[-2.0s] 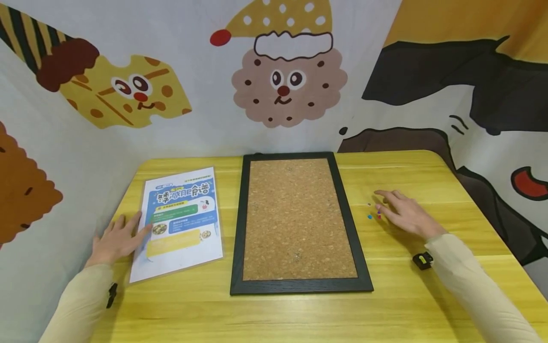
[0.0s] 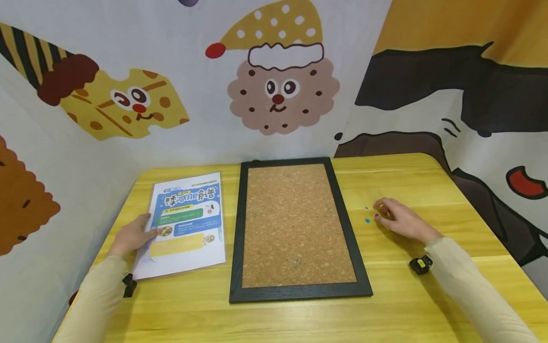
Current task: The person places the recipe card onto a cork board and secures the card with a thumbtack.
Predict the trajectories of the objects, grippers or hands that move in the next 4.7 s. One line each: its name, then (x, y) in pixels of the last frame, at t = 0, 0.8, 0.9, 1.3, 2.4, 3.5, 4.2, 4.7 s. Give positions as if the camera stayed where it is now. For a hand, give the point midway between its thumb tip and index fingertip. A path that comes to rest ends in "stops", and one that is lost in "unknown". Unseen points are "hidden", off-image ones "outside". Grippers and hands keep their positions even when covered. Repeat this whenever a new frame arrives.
laminated recipe card: (183, 222) (181, 220) (181, 220) (179, 215) (187, 198) (232, 203) (255, 208) (262, 206)
purple thumbtack: (378, 215) (378, 212) (379, 211) (376, 209) (370, 196) (345, 183) (324, 166) (321, 164)
left hand: (153, 224) (147, 219) (145, 217) (141, 208) (147, 179) (195, 183) (217, 189) (228, 187)
right hand: (376, 214) (379, 215) (378, 215) (376, 210) (369, 198) (344, 181) (324, 168) (321, 167)

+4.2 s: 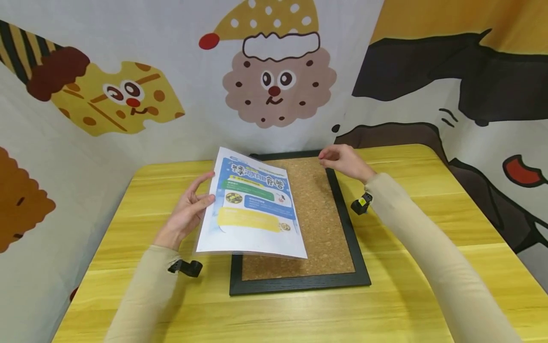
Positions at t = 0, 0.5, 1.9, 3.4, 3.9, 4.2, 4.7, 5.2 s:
laminated recipe card: (253, 202) (260, 200) (288, 198) (291, 205) stops
left hand: (214, 184) (225, 182) (253, 182) (258, 204) stops

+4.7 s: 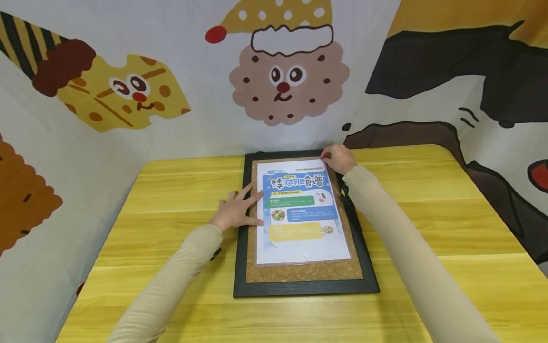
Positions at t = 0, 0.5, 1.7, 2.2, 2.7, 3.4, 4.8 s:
right hand: (324, 159) (325, 158) (324, 160) (324, 158) (324, 159) (326, 160) (360, 178)

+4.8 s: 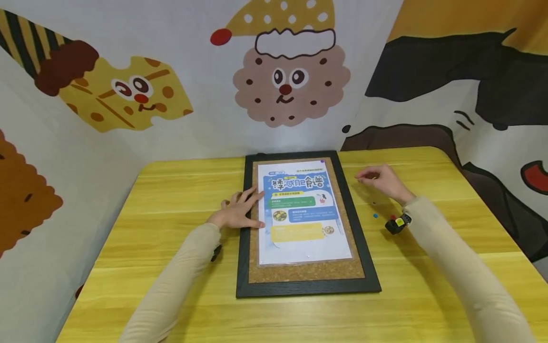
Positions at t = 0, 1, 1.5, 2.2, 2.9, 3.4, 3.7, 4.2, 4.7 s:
pink thumbtack: (393, 216) (393, 216) (393, 216) (393, 216) (390, 213) (382, 208) (376, 205) (362, 199) (346, 190)
right hand: (361, 179) (379, 197) (391, 208) (395, 216) (391, 212) (382, 207) (375, 206) (362, 201) (345, 192)

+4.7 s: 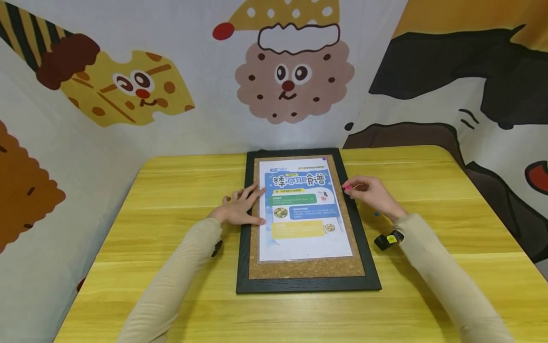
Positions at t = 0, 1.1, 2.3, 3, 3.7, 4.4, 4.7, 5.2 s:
pink thumbtack: (348, 189) (327, 175) (304, 168) (287, 165) (268, 163) (263, 160) stops
right hand: (347, 190) (326, 178) (302, 171) (286, 167) (267, 165) (263, 161) stops

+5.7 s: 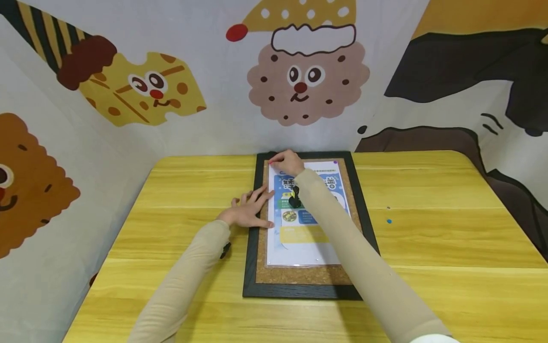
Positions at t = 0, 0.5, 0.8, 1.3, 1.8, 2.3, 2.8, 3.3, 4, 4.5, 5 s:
right hand: (272, 163) (273, 163) (273, 163) (273, 164) (273, 165) (273, 165) (273, 164) (274, 165) (278, 173) (289, 181) (299, 193)

